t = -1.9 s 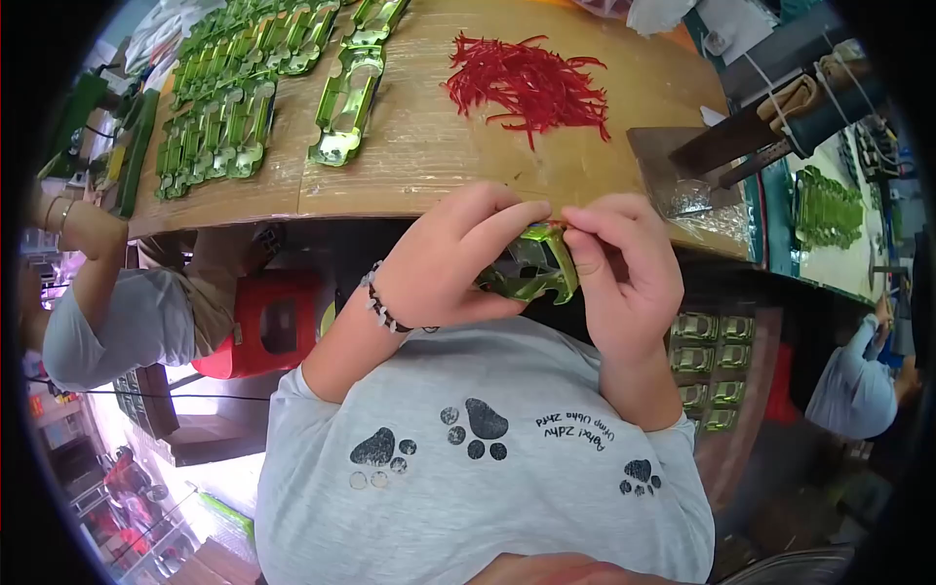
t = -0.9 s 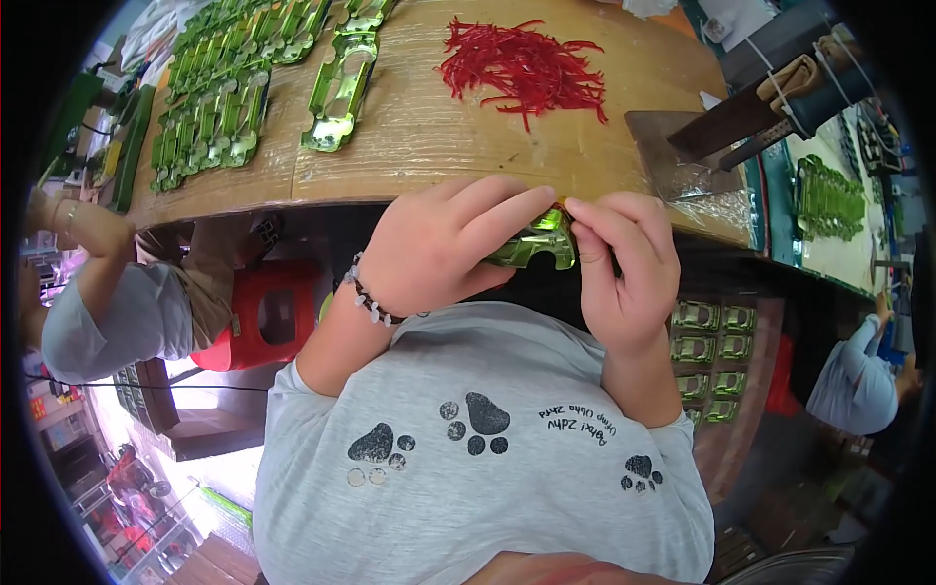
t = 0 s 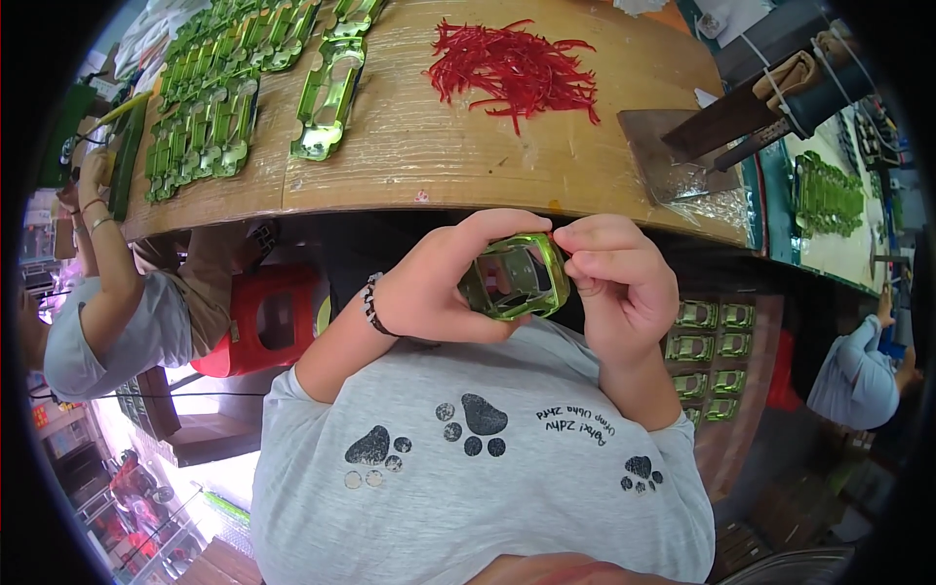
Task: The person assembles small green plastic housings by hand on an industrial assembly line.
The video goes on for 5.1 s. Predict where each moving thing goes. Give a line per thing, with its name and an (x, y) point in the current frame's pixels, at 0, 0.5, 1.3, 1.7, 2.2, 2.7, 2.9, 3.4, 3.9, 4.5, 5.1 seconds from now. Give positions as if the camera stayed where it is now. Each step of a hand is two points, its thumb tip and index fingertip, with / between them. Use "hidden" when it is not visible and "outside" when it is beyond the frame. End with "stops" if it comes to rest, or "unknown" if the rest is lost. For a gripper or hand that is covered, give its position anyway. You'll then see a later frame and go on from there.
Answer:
green toy car shell: (515, 275) (516, 267) (552, 257) (640, 274) (715, 247) (723, 236) (717, 233) (712, 230) (704, 227) (777, 248) (835, 212)
left hand: (517, 322)/(542, 225) (516, 315)/(537, 217) (555, 320)/(574, 223) (642, 259)/(644, 222) (696, 217)/(699, 182) (712, 198)/(707, 181) (699, 199)/(693, 173) (689, 199)/(677, 160) (678, 195)/(666, 162) (369, 105)/(367, 58) (300, 140)/(278, 111)
right hand: (569, 265)/(577, 262) (567, 258)/(568, 251) (577, 305)/(597, 250) (667, 305)/(666, 221) (761, 266)/(708, 198) (779, 249)/(711, 191) (768, 249)/(706, 187) (769, 249)/(692, 174) (758, 239)/(687, 182) (781, 259)/(800, 243) (839, 215)/(867, 222)

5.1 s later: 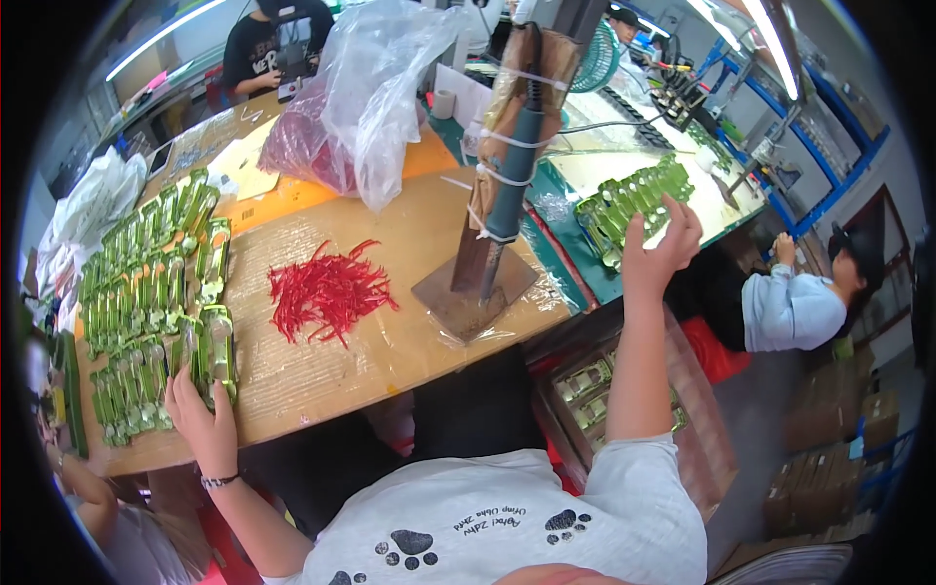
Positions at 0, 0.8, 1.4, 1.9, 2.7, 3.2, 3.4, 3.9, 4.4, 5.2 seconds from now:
green toy car shell: (215, 352) (217, 362) (226, 383) (277, 390) (372, 430) (388, 429) (387, 432) (386, 437) (375, 437) (393, 453)
thin red plastic strip: hidden hidden (341, 332) (365, 343) (376, 394) hidden hidden hidden (382, 418) (409, 425)
left hand: (209, 391)/(184, 369) (214, 405)/(193, 350) (251, 408)/(210, 376) (298, 427)/(256, 379) (386, 460)/(355, 400) (392, 465)/(372, 402) (390, 469)/(373, 406) (391, 468)/(376, 409) (373, 464)/(365, 418) (396, 483)/(380, 424)
right hand: (637, 220)/(665, 200) (399, 438)/(347, 415) (357, 340)/(356, 334) (386, 347)/(384, 343) (401, 400)/(380, 391) (417, 410)/(396, 399) (414, 415)/(392, 404) (419, 419)/(394, 408) (403, 425)/(389, 414) (414, 420)/(403, 409)

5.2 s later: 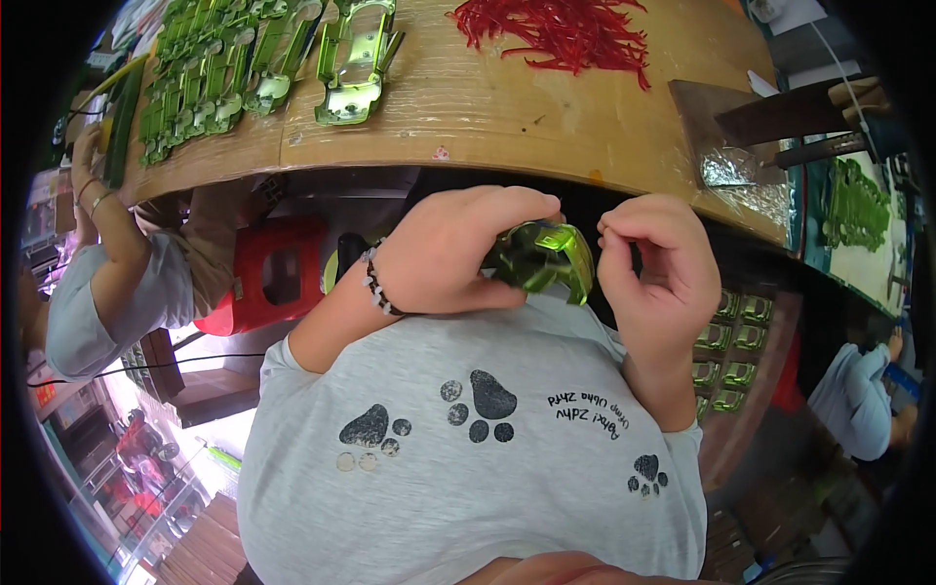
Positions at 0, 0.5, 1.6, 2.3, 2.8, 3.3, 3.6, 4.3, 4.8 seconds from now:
green toy car shell: (544, 259) (555, 284) (568, 270) (564, 269) (573, 263) (573, 252) (570, 257) (588, 250) (642, 252)
thin red plastic strip: (601, 238) hidden hidden hidden (627, 252) (627, 246) (624, 246) (636, 231) hidden
left hand: (508, 292)/(548, 211) (534, 332)/(583, 224) (549, 341)/(601, 223) (548, 323)/(597, 218) (551, 324)/(603, 214) (560, 309)/(598, 199) (555, 312)/(604, 207) (574, 306)/(615, 205) (626, 316)/(661, 211)
right hand: (604, 235)/(614, 215) (614, 272)/(615, 257) (616, 254)/(623, 238) (617, 316)/(622, 275) (602, 313)/(638, 258) (609, 292)/(634, 243) (606, 299)/(626, 256) (631, 280)/(636, 254) (629, 336)/(691, 235)

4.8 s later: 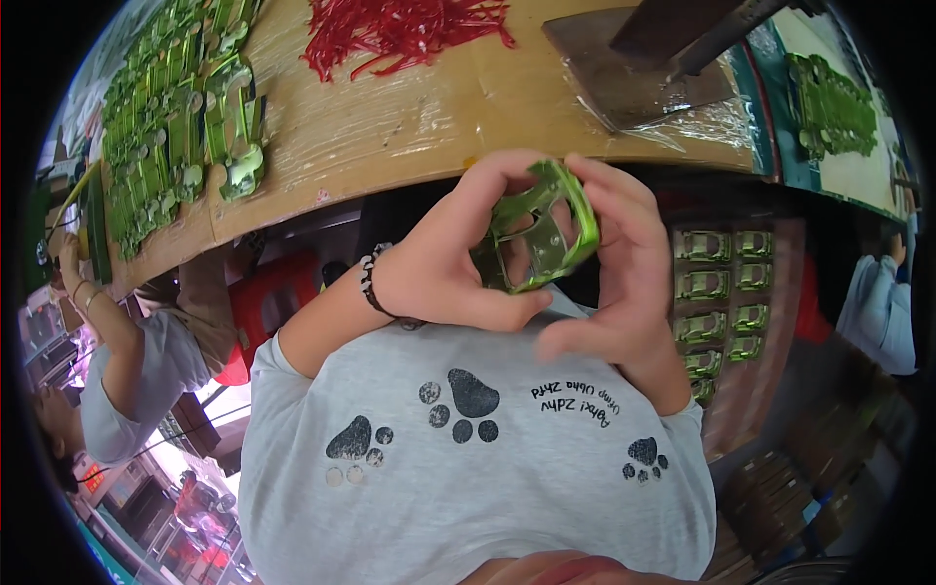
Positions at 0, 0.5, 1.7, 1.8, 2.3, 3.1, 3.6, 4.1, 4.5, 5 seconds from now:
green toy car shell: (537, 230) (650, 193) (678, 172) (679, 172) (718, 204) (818, 130) hidden hidden hidden hidden
green toy car shell: hidden hidden hidden hidden hidden (100, 249) (110, 222) (122, 206) (128, 183) (180, 221)
green toy car shell: (235, 129) (235, 129) (235, 129) (235, 129) (235, 129) (235, 129) (235, 129) (294, 111) (380, 68) (294, 108)
green toy car shell: (190, 140) (190, 140) (190, 140) (190, 140) (190, 140) (190, 140) (190, 140) (273, 105) (342, 84) (245, 135)
green toy car shell: (164, 171) (164, 171) (164, 171) (164, 171) (164, 171) (164, 171) (164, 171) (240, 133) (285, 112) (251, 127)
green toy car shell: hidden hidden hidden hidden hidden (164, 169) (164, 169) (217, 143) (248, 119) (219, 135)
green toy car shell: hidden hidden hidden hidden hidden (143, 189) (143, 189) (186, 163) (210, 135) (169, 171)
green toy car shell: hidden hidden hidden hidden hidden (109, 220) (130, 194) (155, 174) (171, 145) (151, 179)
left hand: (542, 303)/(556, 175) (610, 141)/(649, 121) (607, 94)/(606, 77) (605, 94)/(605, 77) (510, 215)/(559, 179) (134, 216)/(117, 213) (136, 189)/(126, 194) (159, 180)/(144, 183) (172, 153)/(156, 153) (220, 210)/(181, 165)
right hand: (540, 328)/(588, 194) (699, 221)/(675, 122) (773, 182)/(642, 76) (775, 180)/(644, 76) (759, 229)/(741, 160) (828, 127)/(860, 159) (514, 235)/(493, 241) (318, 214)/(284, 177) (424, 158)/(383, 138) (380, 158)/(326, 138)

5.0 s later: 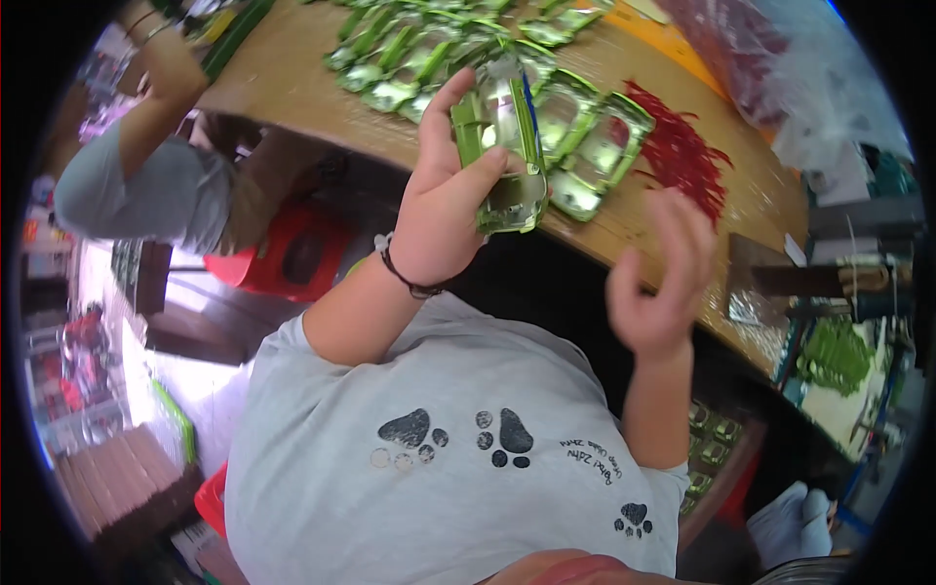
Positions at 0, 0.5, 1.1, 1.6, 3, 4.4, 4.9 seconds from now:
green toy car shell: (500, 143) (538, 304) (581, 318) (616, 329) (631, 320) (772, 370) (801, 381)
green toy car shell: (528, 118) (505, 99) stops
green toy car shell: (486, 88) (463, 75) stops
thin red plastic strip: hidden hidden (697, 159) (642, 300) (645, 306) hidden hidden
left hand: (505, 166)/(482, 87) (583, 307)/(598, 223) (566, 374)/(607, 264) (579, 353)/(626, 293) (572, 334)/(618, 288) (761, 334)/(761, 311) (791, 340)/(781, 326)
right hand: (628, 249)/(631, 215) (680, 202)/(680, 194) (705, 169)/(703, 158) (654, 307)/(665, 290) (653, 334)/(662, 312) (784, 406)/(761, 326) (813, 411)/(774, 331)

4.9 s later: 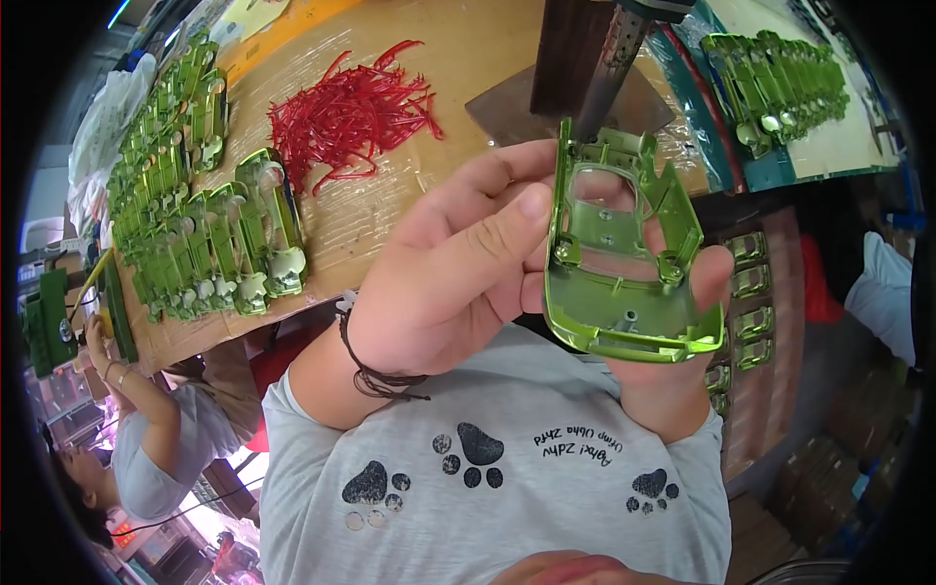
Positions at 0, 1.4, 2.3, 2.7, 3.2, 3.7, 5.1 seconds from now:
green toy car shell: (626, 246) (606, 261) (720, 99) (749, 93) (819, 133) hidden hidden
green toy car shell: (272, 221) (272, 221) (277, 212) (278, 207) (272, 218) (245, 269) (407, 328)
left hand: (528, 201)/(583, 150) (522, 336)/(548, 278) (283, 243)/(240, 214) (284, 241)/(240, 209) (303, 249)/(273, 243) (279, 300)/(269, 296) (420, 356)/(372, 296)
right hand: (729, 267)/(601, 156) (633, 263)/(667, 194) (725, 99)/(738, 85) (752, 91)/(765, 80) (722, 226)/(741, 235) (417, 225)/(406, 178) (396, 296)/(368, 282)

